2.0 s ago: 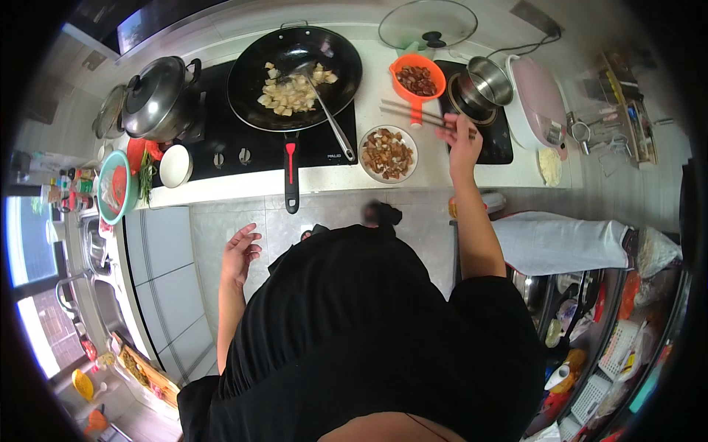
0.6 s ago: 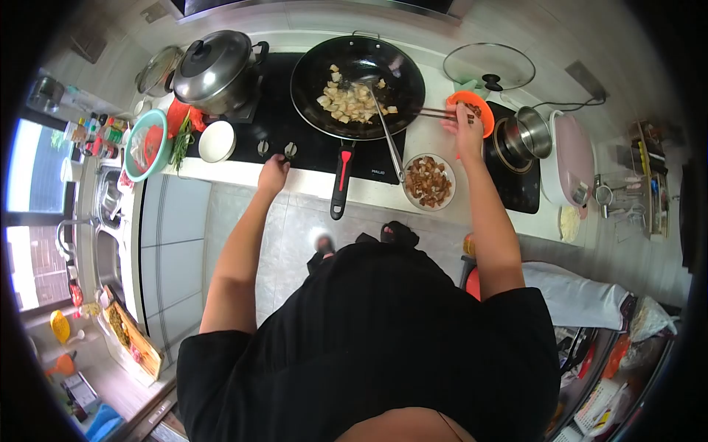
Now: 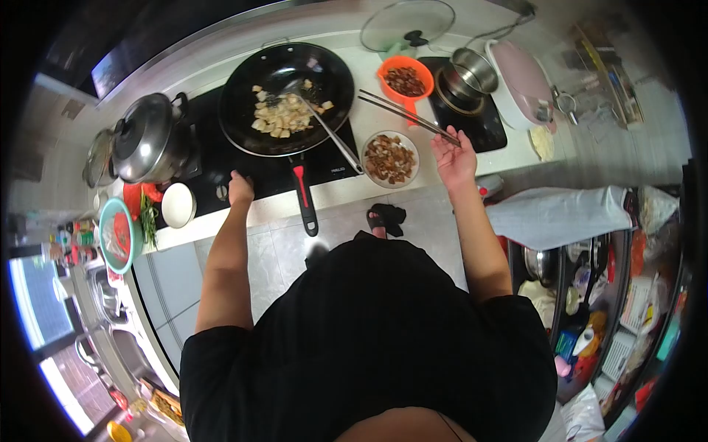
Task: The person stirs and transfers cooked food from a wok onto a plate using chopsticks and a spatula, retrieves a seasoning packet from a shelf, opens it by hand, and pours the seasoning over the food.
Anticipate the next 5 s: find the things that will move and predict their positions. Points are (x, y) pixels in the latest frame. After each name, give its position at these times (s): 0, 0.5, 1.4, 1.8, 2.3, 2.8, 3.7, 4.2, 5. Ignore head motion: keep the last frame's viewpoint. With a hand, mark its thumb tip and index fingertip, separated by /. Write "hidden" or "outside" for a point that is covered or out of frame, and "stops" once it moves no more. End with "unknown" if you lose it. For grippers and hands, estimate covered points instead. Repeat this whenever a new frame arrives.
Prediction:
pair of brown chopsticks: (409, 117) (403, 152) stops
red and white seasoning packet: hidden hidden hidden hidden hidden hidden (555, 313) (499, 192) (473, 168)
left hand: (248, 176)/(237, 174) (244, 219)/(235, 211) (364, 227)/(364, 218) (373, 243)/(376, 236) (461, 304)/(460, 298) (512, 298)/(510, 292) (552, 307)/(545, 309) (508, 188)/(503, 194) (473, 160)/(474, 171)
right hand: (462, 132)/(449, 130) (417, 203)/(416, 193) (479, 267)/(484, 257) (565, 326)/(566, 322) (602, 271)/(604, 271) (612, 300)/(614, 295) (567, 318)/(564, 316) (516, 209)/(516, 203) (482, 166)/(474, 170)

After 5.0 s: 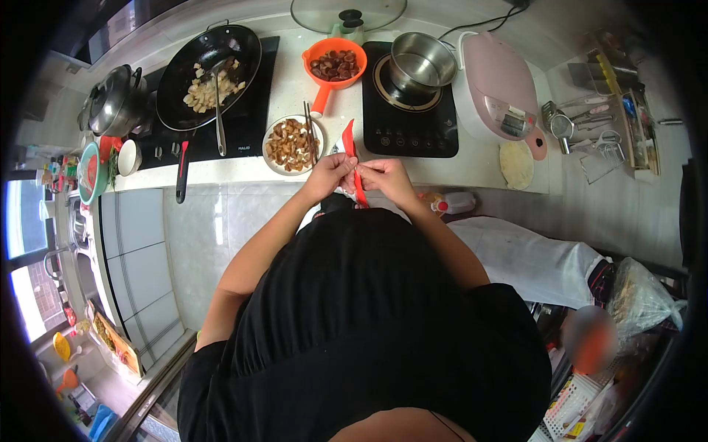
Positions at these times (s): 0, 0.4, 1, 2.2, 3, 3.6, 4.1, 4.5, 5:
pair of brown chopsticks: (311, 135) (311, 135) (311, 135) (311, 135) (311, 135) (311, 135) (311, 147) (341, 128) (365, 126)
red and white seasoning packet: (351, 168) (354, 167) (356, 167) (357, 171) (314, 193) (234, 199) (241, 189) (246, 182) (251, 165)
left hand: (353, 158)/(355, 172) (355, 156)/(356, 171) (356, 158)/(357, 172) (351, 178)/(341, 184) (257, 173)/(313, 153) (205, 231)/(218, 206) (213, 213)/(220, 200) (218, 200)/(224, 190) (222, 184)/(228, 175)
right hand: (359, 166)/(353, 170) (363, 162)/(357, 169) (365, 161)/(359, 168) (379, 167)/(386, 171) (328, 160)/(336, 152) (326, 164)/(313, 156) (319, 170)/(312, 171) (358, 129)/(358, 126) (393, 115)/(389, 112)

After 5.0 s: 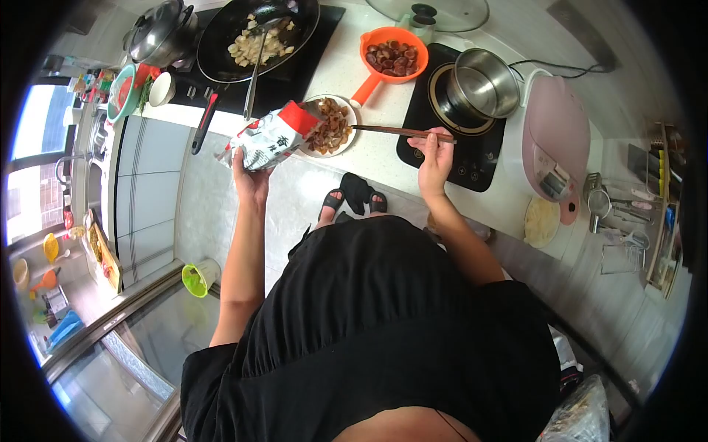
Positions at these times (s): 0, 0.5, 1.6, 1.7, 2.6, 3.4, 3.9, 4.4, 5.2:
red and white seasoning packet: (273, 137) (272, 134) (268, 130) (267, 131) (268, 134) (261, 134) (255, 151) (250, 160) (265, 139)
left hand: (238, 149)/(248, 140) (236, 147)/(246, 136) (232, 146)/(236, 136) (230, 146)/(233, 135) (234, 149)/(236, 140) (227, 151)/(226, 142) (219, 168)/(219, 156) (215, 180)/(215, 167) (231, 156)/(228, 146)

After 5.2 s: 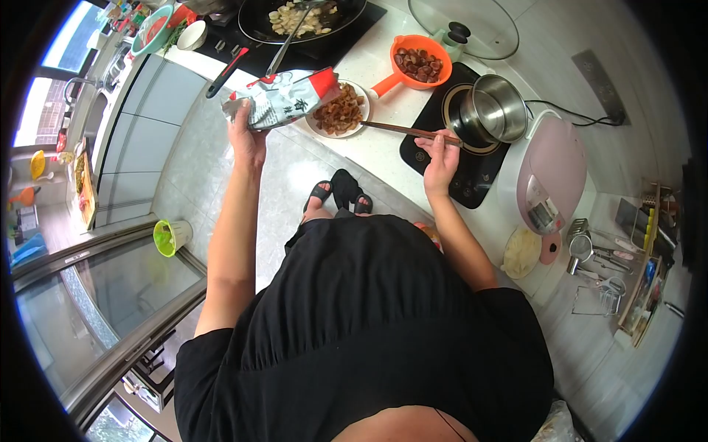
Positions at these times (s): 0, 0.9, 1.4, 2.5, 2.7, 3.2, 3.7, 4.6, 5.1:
pair of brown chopsticks: (410, 131) (412, 131) (413, 131) (423, 135) (422, 135) (416, 131) (412, 130) (437, 124) (379, 165)
red and white seasoning packet: (283, 98) (283, 120) (272, 107) (302, 87) (301, 90) (291, 96) (281, 98) (282, 105) (259, 98)
left hand: (246, 103)/(245, 95) (250, 125)/(250, 119) (237, 116)/(239, 108) (269, 86)/(267, 82) (267, 90)/(265, 85) (257, 97)/(252, 90) (247, 100)/(243, 94) (245, 125)/(265, 113) (223, 125)/(253, 111)

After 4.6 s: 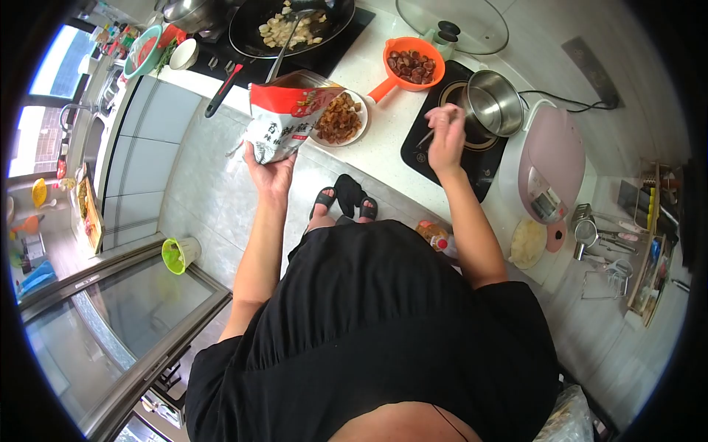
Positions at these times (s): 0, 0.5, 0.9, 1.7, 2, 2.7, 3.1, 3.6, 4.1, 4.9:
pair of brown chopsticks: (436, 128) (382, 170) (385, 175) (447, 224) (470, 234) (477, 183) (474, 176) (481, 186) (464, 183) (485, 202)
red and white seasoning packet: (282, 119) (259, 114) (229, 123) (397, 106) (412, 106) (414, 105) (411, 102) (406, 107) (406, 109) (416, 114)
white plate of fried pieces: (337, 117) (336, 116) (341, 129) (449, 162) stops
left hand: (247, 143)/(266, 128) (226, 144)/(254, 127) (199, 152)/(227, 133) (370, 89)/(378, 89) (392, 86)/(391, 84) (395, 79)/(393, 76) (386, 78)/(390, 78) (383, 85)/(386, 85) (382, 87)/(385, 87) (395, 89)/(397, 86)
right hand: (443, 113)/(435, 115) (357, 128)/(362, 131) (368, 141)/(371, 138) (458, 187)/(455, 186) (488, 199)/(473, 204) (499, 181)/(480, 179) (488, 174)/(477, 177) (493, 184)/(485, 190) (472, 178)/(466, 184) (503, 202)/(488, 207)

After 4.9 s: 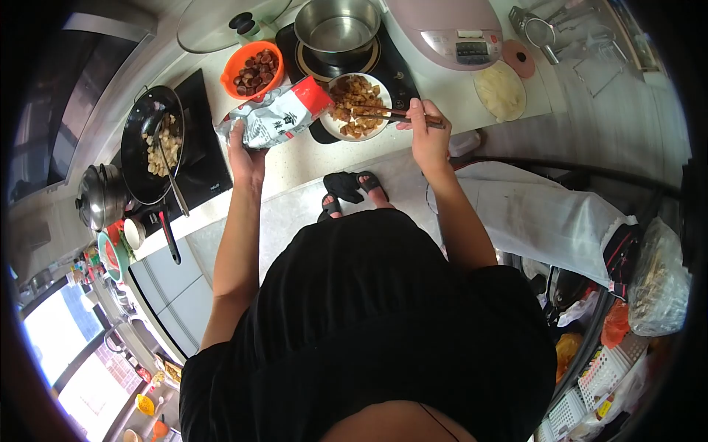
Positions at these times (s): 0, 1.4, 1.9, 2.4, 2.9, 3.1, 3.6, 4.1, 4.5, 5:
pair of brown chopsticks: (399, 117) (415, 113) (405, 115) (405, 117) (407, 116) (410, 116) (420, 124) (395, 114) (398, 115) (402, 112)
red and white seasoning packet: (279, 114) (278, 110) (297, 99) (307, 92) (299, 92) (301, 90) (300, 88) (280, 97) (275, 116) (272, 119)
left hand: (240, 122)/(245, 114) (241, 119)/(240, 111) (258, 101)/(256, 93) (270, 88)/(266, 80) (261, 93)/(260, 86) (264, 90)/(261, 82) (260, 88)/(261, 81) (237, 110)/(245, 100) (235, 135)/(247, 123) (232, 138)/(244, 126)
right hand: (414, 100)/(409, 116) (437, 102)/(427, 114) (423, 102)/(415, 116) (419, 107)/(412, 119) (421, 106)/(415, 117) (428, 105)/(420, 117) (440, 113)/(430, 125) (403, 107)/(403, 117) (404, 105)/(405, 114) (411, 107)/(412, 116)

